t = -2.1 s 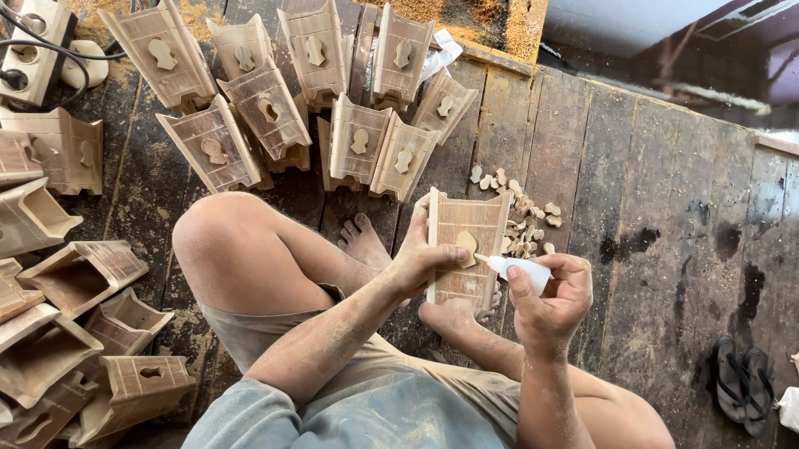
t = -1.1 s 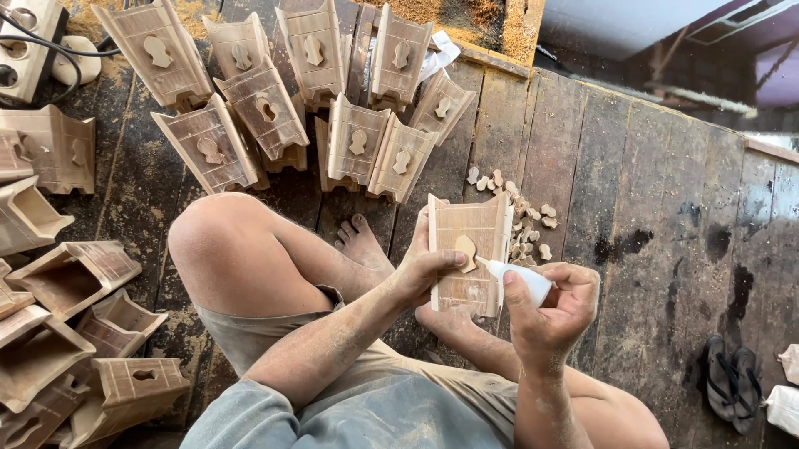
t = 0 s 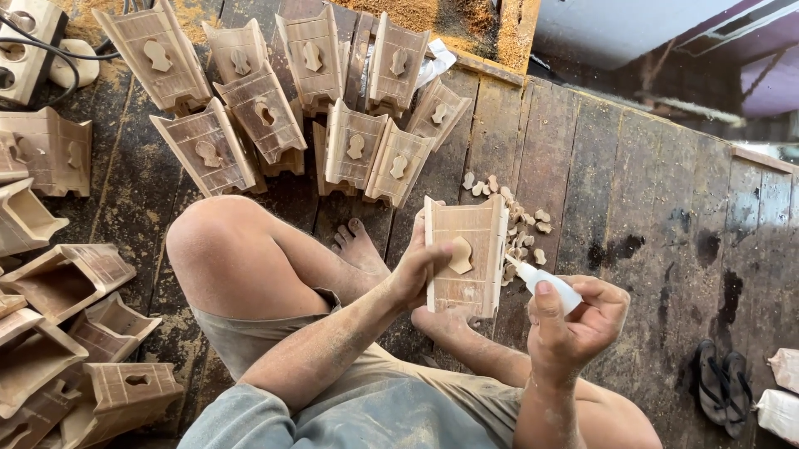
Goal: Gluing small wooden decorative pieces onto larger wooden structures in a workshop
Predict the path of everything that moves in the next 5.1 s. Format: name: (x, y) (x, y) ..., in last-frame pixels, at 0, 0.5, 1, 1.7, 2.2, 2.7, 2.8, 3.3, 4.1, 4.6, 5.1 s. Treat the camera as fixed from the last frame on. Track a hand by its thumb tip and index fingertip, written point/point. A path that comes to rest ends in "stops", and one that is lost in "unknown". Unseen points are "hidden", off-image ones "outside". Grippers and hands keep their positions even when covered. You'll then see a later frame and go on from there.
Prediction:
tapered wooden box with light ornament: (464, 256) (475, 246) (471, 238) (468, 237) (467, 238) (465, 237) (463, 238) (445, 227) outside (227, 16) (231, 34)
white glue bottle: (549, 287) (524, 290) (505, 282) (497, 274) (496, 274) (496, 275) (496, 275) (551, 261) (571, 232) (550, 202) (503, 207)
left hand: (450, 254)/(444, 207) (448, 242)/(440, 201) (461, 249)/(437, 212) (477, 240)/(438, 213) (477, 240)/(437, 213) (475, 240)/(436, 215) (473, 240)/(435, 215) (430, 225)/(407, 191) outside outside outside
right hand: (547, 288)/(582, 289) (515, 297)/(545, 297) (494, 288)/(518, 290) (486, 269)/(507, 280) (487, 269)/(506, 280) (486, 269)/(503, 281) (486, 269)/(503, 281) (552, 268)/(571, 267) (571, 242)/(588, 234) (543, 221)/(567, 203) (489, 226)/(504, 214)

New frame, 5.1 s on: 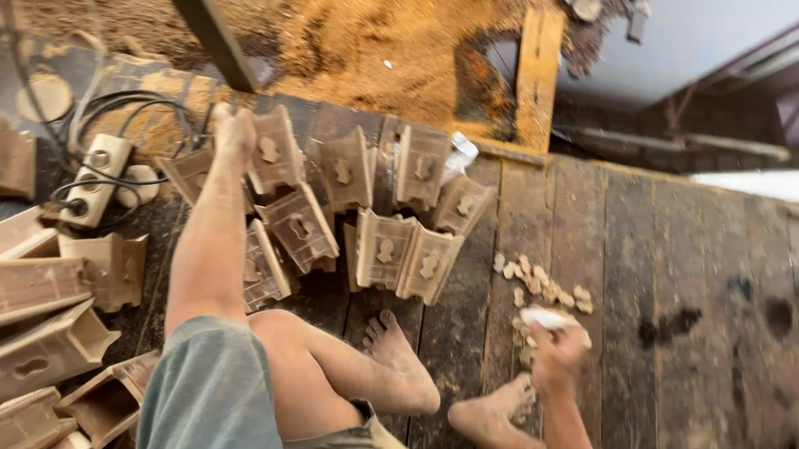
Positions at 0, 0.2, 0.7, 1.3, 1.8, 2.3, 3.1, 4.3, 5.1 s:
tapered wooden box with light ornament: (271, 151) (278, 155) (252, 156) stops
white glue bottle: (547, 319) (484, 315) (450, 323) (450, 323) (450, 323) (450, 323) hidden hidden hidden
tapered wooden box with keyhole cutout: outside outside outside outside outside outside (492, 395) (507, 369) (510, 372)
small wooden decorative piece: hidden hidden hidden hidden hidden hidden (606, 436) (517, 404) (516, 404)
left hand: (251, 122)/(231, 106) (267, 125)/(239, 109) (221, 202)/(200, 172) outside outside outside (475, 421)/(457, 321) (524, 411)/(482, 315) (524, 411)/(483, 319)
right hand: (532, 328)/(548, 314) (476, 322)/(486, 313) (496, 326)/(499, 303) (503, 262)/(511, 250) (533, 286)/(534, 276) (523, 274)/(526, 255) outside/(616, 442) (512, 423)/(529, 404) (512, 425)/(536, 404)

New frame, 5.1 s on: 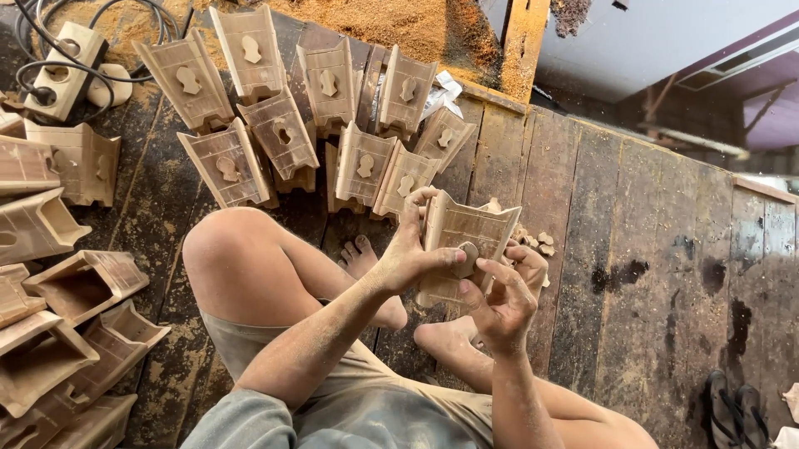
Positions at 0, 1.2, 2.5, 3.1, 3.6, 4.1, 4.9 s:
white glue bottle: hidden hidden hidden hidden (467, 222) (515, 239) (497, 246)
tapered wooden box with keyhole cutout: (464, 252) (468, 254) (459, 253) (436, 217) (428, 209) (439, 224) (445, 230)
small wooden decorative piece: (464, 259) (470, 261) (461, 252) (435, 222) (428, 214) (441, 228) (445, 234)
left hand: (469, 256)/(440, 191) (466, 262)/(443, 194) (465, 253)/(432, 192) (438, 214)/(398, 169) (431, 207)/(396, 164) (442, 221)/(416, 182) (444, 225)/(421, 185)
right hand: (460, 279)/(482, 261) (471, 266)/(520, 231) (468, 257)/(504, 225) (432, 254)/(437, 243) (458, 233)/(464, 227) (519, 249)/(525, 237) (485, 250)/(518, 250)

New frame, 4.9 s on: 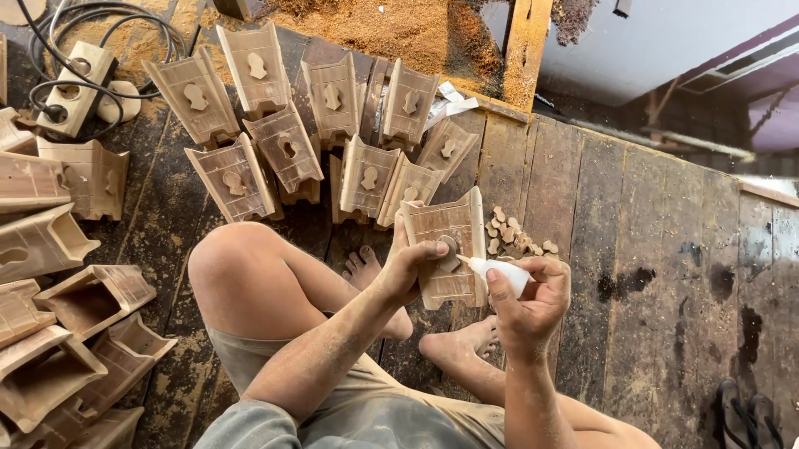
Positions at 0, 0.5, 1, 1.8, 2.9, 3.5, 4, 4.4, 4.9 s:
white glue bottle: (502, 274) (503, 274) (511, 279) (506, 310) (490, 310) (531, 302) (522, 288) (526, 282) (522, 280)
tapered wooden box with keyhole cutout: (447, 249) (449, 249) (452, 250) (455, 261) (458, 262) (456, 263) (458, 261) (463, 262) (466, 262)
small wooden decorative piece: (447, 253) (450, 253) (455, 254) (459, 265) (462, 266) (459, 263) (461, 261) stops
left hand: (447, 245)/(423, 202) (448, 244)/(425, 203) (454, 248)/(428, 209) (466, 257)/(431, 209) (468, 261)/(433, 212) (468, 259)/(436, 212) (462, 255)/(435, 213) (458, 256)/(439, 227) (461, 256)/(440, 233)
right hand: (488, 272)/(521, 272) (489, 269)/(524, 271) (500, 270)/(536, 273) (473, 289)/(495, 295) (458, 283)/(483, 303) (500, 298)/(528, 282) (520, 288)/(518, 275) (511, 275)/(518, 272) (503, 273)/(513, 272)

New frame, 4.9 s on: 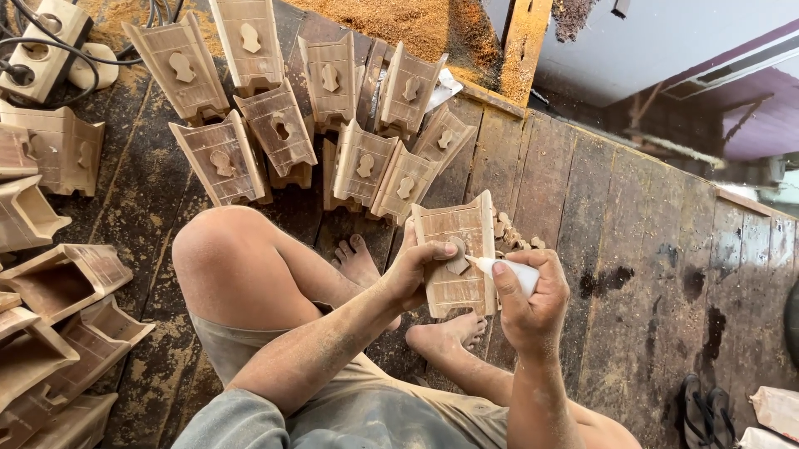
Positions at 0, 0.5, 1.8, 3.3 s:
white glue bottle: (512, 274) (510, 274) (528, 263) (562, 298)
tapered wooden box with keyhole cutout: (456, 256) (457, 254) (462, 255) (481, 232)
small wooden decorative piece: (457, 256) (457, 254) (464, 255) (491, 225)
left hand: (452, 249)/(430, 226) (452, 248)/(432, 225) (460, 248)/(440, 219) (447, 259)/(418, 185)
right hand: (494, 267)/(502, 266) (495, 263)/(503, 263) (528, 264)/(538, 251) (561, 309)/(575, 293)

